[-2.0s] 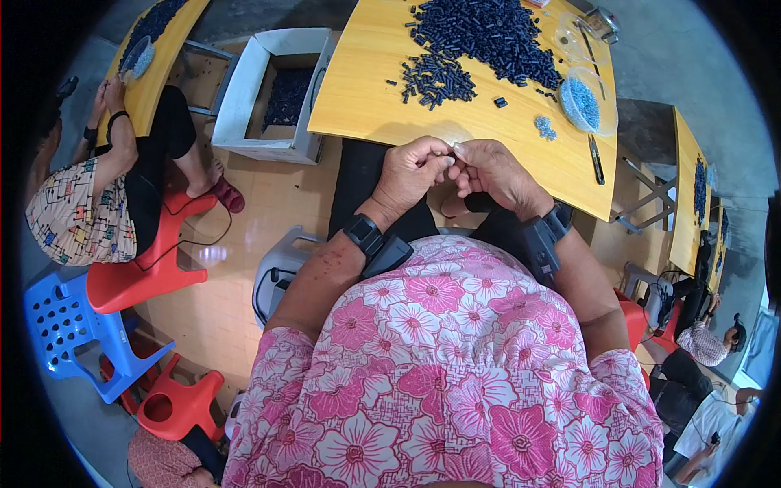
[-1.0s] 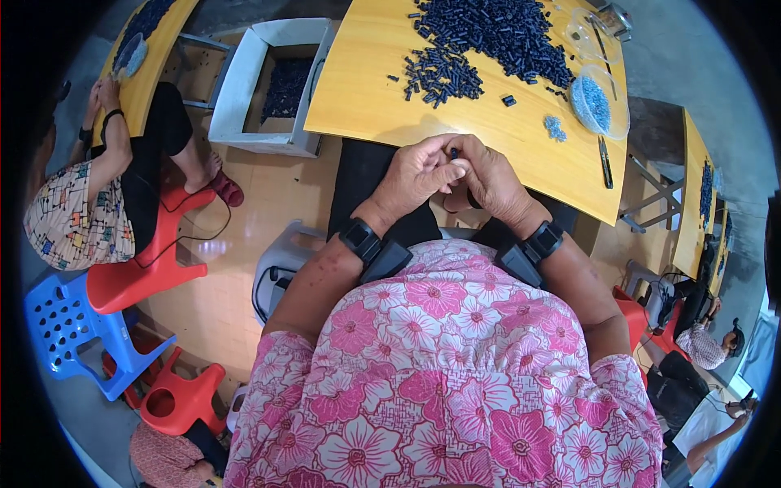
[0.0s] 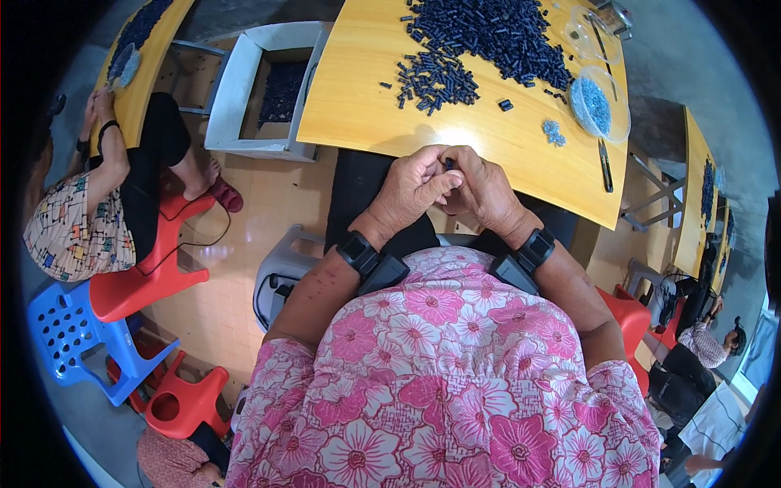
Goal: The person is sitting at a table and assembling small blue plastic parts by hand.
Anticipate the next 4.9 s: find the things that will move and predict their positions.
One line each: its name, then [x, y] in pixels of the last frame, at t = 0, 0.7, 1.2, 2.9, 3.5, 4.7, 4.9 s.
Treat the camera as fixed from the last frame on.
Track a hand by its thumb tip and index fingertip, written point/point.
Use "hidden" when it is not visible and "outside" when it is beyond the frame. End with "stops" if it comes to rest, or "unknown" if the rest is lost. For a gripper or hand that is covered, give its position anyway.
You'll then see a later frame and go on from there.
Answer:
dark blue plastic cap: [449, 165] [471, 152] [512, 157] hidden hidden hidden hidden
dark blue plastic cap: [506, 107] [506, 107] [506, 107] hidden [505, 118] [456, 165] [454, 165]
left hand: [459, 176]/[459, 155] [443, 158]/[454, 145] [436, 153]/[445, 142] [438, 173]/[453, 162] [438, 178]/[455, 168] [445, 164]/[451, 172] [446, 164]/[451, 171]
right hand: [447, 178]/[446, 155] [477, 146]/[462, 152] [529, 148]/[509, 151] [496, 114]/[497, 105] [511, 125]/[511, 116] [465, 181]/[461, 159] [463, 182]/[458, 158]

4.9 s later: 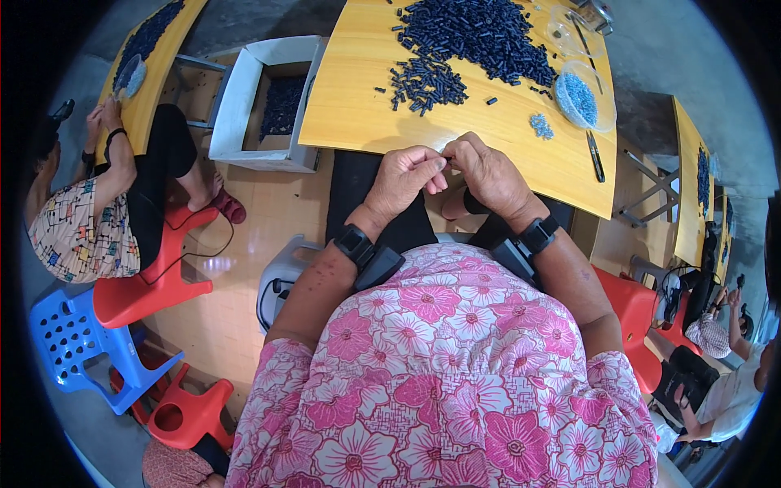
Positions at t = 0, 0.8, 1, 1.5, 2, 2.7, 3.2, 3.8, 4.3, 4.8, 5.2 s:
right hand: [457, 177]/[451, 154] [454, 162]/[448, 153] [456, 161]/[450, 155] [491, 151]/[490, 147] [547, 148]/[547, 143] [549, 149]/[549, 145] [548, 154]/[545, 144] [544, 154]/[542, 150] [546, 156]/[544, 152] [533, 145]/[529, 133] [490, 139]/[481, 133]

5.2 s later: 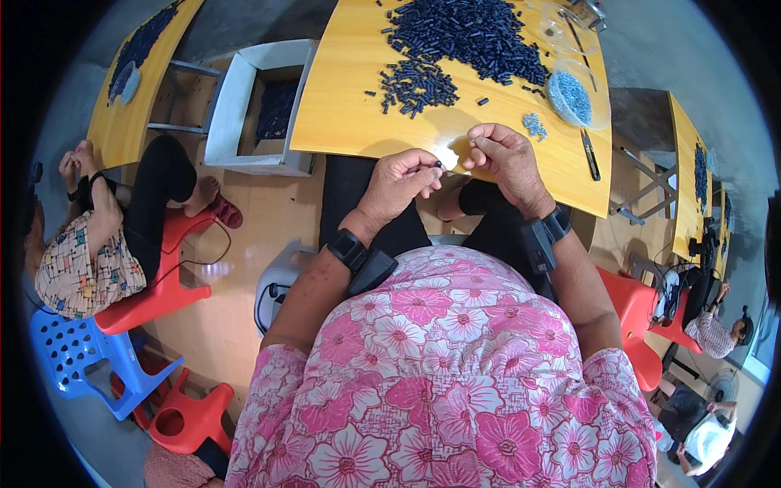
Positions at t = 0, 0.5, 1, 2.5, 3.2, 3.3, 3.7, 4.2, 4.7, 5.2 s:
tiny light blue plastic insert: [472, 143] [442, 161] [440, 161] hidden hidden hidden hidden hidden hidden hidden
right hand: [478, 142]/[469, 135] [450, 157]/[440, 157] [445, 156]/[437, 159] [473, 126]/[473, 118] [463, 116]/[459, 107] [467, 121]/[463, 113] [465, 119]/[470, 106] [465, 118]/[468, 107] [464, 130]/[463, 127] [445, 154]/[440, 150]

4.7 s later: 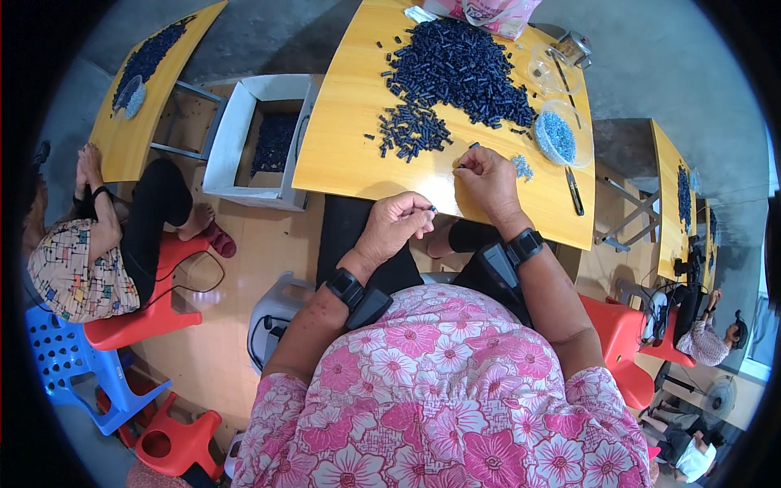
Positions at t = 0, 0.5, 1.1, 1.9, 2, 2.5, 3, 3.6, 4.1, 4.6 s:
dark blue plastic cap: [432, 209] [435, 201] [434, 201] [430, 200] [430, 201] [430, 200] [429, 199] [424, 201] [423, 198] [421, 194]
left hand: [428, 214]/[433, 212] [431, 207]/[434, 206] [431, 208]/[434, 207] [428, 206]/[431, 208] [427, 207]/[431, 209] [426, 206]/[429, 206] [423, 206]/[426, 208] [421, 207]/[424, 207] [418, 206]/[425, 202] [415, 200]/[421, 197]
right hand: [462, 170]/[462, 167] [445, 194]/[440, 190] [443, 194]/[437, 190] [440, 199]/[435, 194] [439, 199]/[434, 194] [441, 195]/[434, 192] [435, 192]/[432, 194] [431, 198]/[430, 200] [431, 192]/[428, 198] [432, 186]/[426, 207]

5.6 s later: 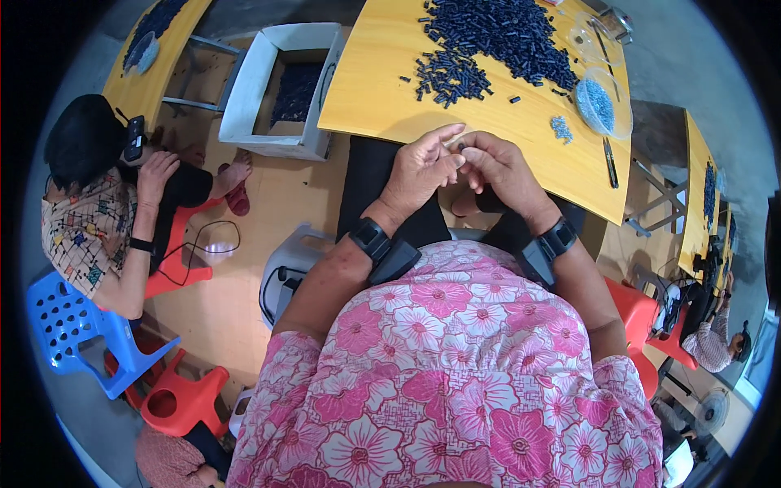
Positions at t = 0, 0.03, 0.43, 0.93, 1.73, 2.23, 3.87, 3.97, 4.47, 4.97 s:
dark blue plastic cap: [459, 146] [459, 146] [454, 146] [460, 150] [486, 136] [562, 162] hidden hidden hidden hidden
dark blue plastic cap: hidden hidden hidden hidden hidden hidden hidden hidden [485, 99] [486, 126]
left hand: [463, 158]/[467, 134] [463, 159]/[465, 133] [466, 159]/[466, 134] [469, 163]/[471, 142] [464, 165]/[458, 120] [454, 163]/[457, 130] [463, 168]/[472, 149] [465, 166]/[474, 147] [465, 165]/[475, 148] [469, 155]/[469, 124]
right hand: [464, 155]/[455, 156] [462, 158]/[454, 155] [457, 158]/[450, 144] [463, 160]/[455, 146] [491, 143]/[476, 137] [579, 164]/[547, 163] [495, 108]/[493, 104] [493, 102]/[492, 102] [494, 104]/[493, 105] [494, 131]/[492, 125]

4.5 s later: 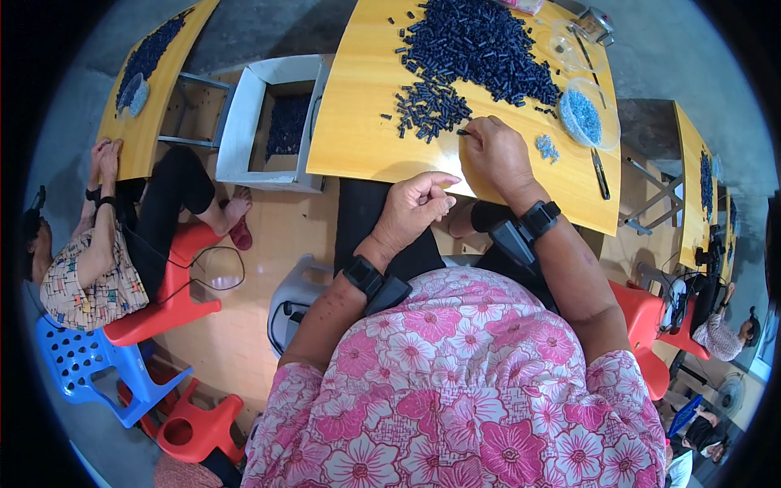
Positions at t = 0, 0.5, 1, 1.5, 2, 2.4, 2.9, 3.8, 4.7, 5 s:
dark blue plastic cap: [464, 132] [466, 159] [464, 164] [454, 167] [450, 166] [451, 162] [459, 166] stops
left hand: [448, 203]/[457, 184] [451, 192]/[449, 160] [452, 198]/[456, 165] [441, 194]/[447, 166] [443, 171]/[444, 159] [442, 165]/[440, 158] [453, 168]/[451, 161] stops
right hand: [472, 137]/[472, 137] [475, 164]/[472, 158] [471, 165]/[467, 162] [466, 172]/[464, 165] stops

